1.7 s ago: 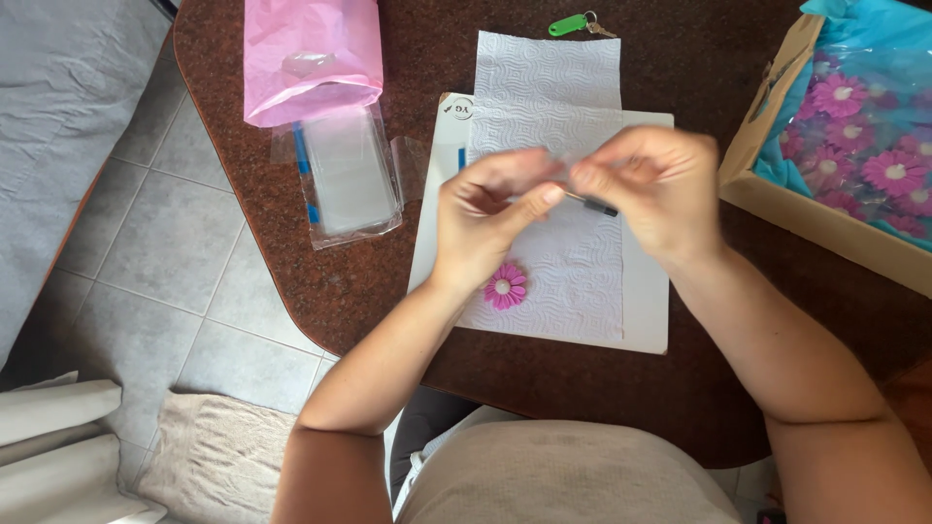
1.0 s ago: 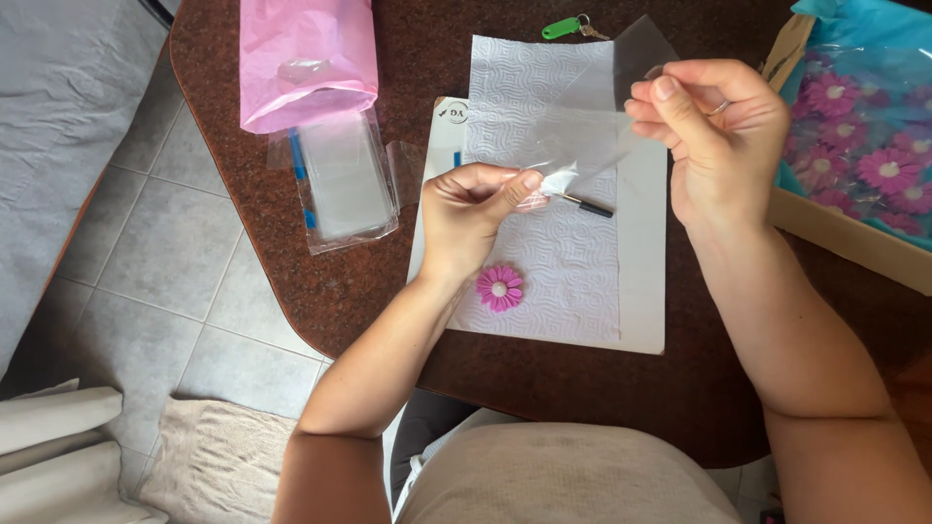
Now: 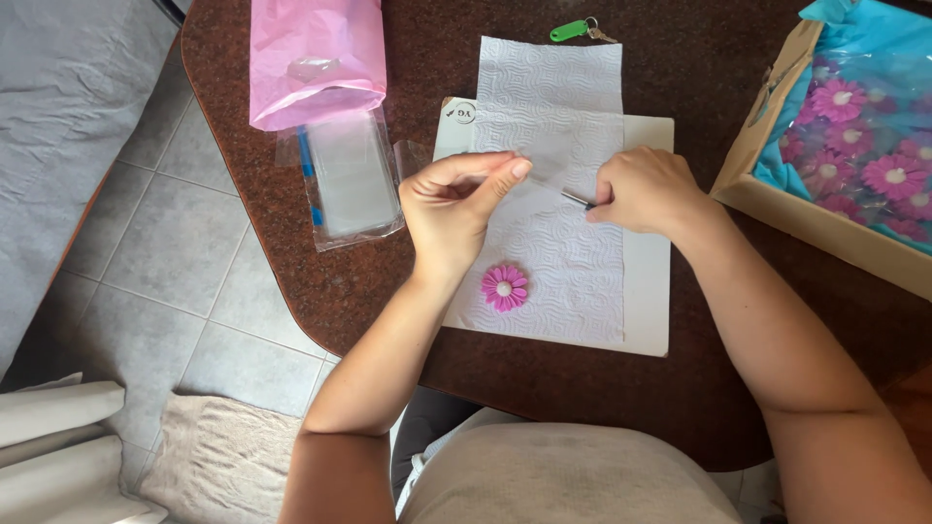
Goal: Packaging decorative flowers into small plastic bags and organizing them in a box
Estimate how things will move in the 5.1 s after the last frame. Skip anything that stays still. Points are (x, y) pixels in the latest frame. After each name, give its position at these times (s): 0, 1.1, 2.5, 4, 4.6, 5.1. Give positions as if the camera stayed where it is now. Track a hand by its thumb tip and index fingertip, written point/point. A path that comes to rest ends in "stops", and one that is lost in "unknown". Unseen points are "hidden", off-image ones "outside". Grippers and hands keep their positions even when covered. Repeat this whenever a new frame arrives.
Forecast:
small clear plastic bag: (545, 178) (591, 198) (566, 244) (501, 240) (501, 238) (520, 295)
pen with black cap: (569, 195) (687, 150) (582, 211) (571, 181) (580, 186) (580, 186)
pink decorative flower: (505, 288) (505, 288) (505, 288) (505, 288) (517, 309) (624, 215)
left hand: (527, 164)/(508, 150) (570, 208)/(556, 192) (562, 212)/(552, 181) (443, 208)/(462, 216) (460, 216)/(470, 223) (528, 271)/(518, 275)
right hand: (591, 216)/(600, 202) (747, 114)/(750, 113) (590, 205)/(615, 184) (535, 231)/(541, 201) (525, 328)/(523, 287) (629, 231)/(706, 179)

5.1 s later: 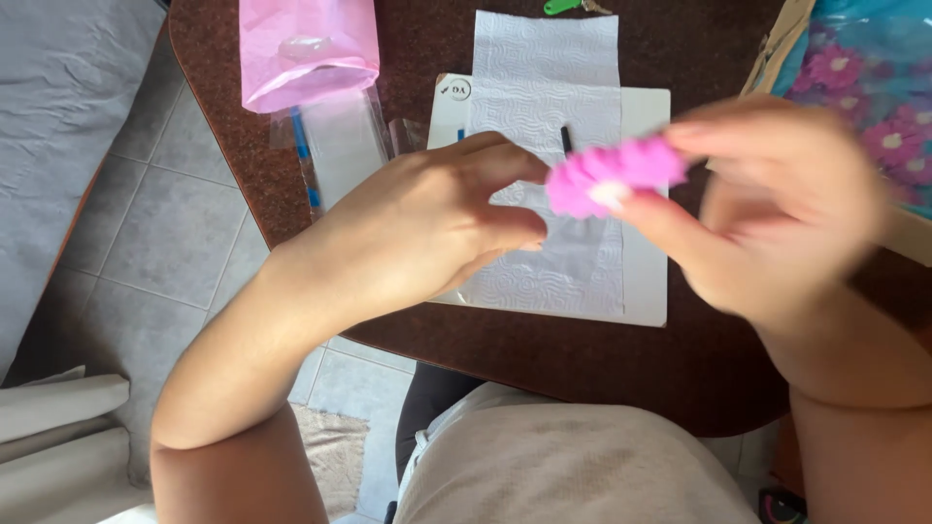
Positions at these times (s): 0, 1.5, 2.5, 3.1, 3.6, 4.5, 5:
small clear plastic bag: (513, 262) (564, 198) (545, 227) (527, 227) (575, 137) (606, 174) (927, 138)
pink decorative flower: (615, 178) (560, 227) (539, 253) (536, 255) (570, 184) (549, 217) (866, 162)
left hand: (521, 238)/(511, 243) (598, 144)/(575, 154) (498, 274)/(510, 243) (504, 284)/(509, 252) (513, 262)/(544, 219) (495, 191)/(537, 188) (535, 274)/(565, 277)
right hand: (621, 195)/(695, 138) (586, 252)/(561, 146) (566, 205)/(560, 173) (519, 198)/(526, 185) (612, 83)/(610, 114) (675, 156)/(654, 99) outside/(906, 164)

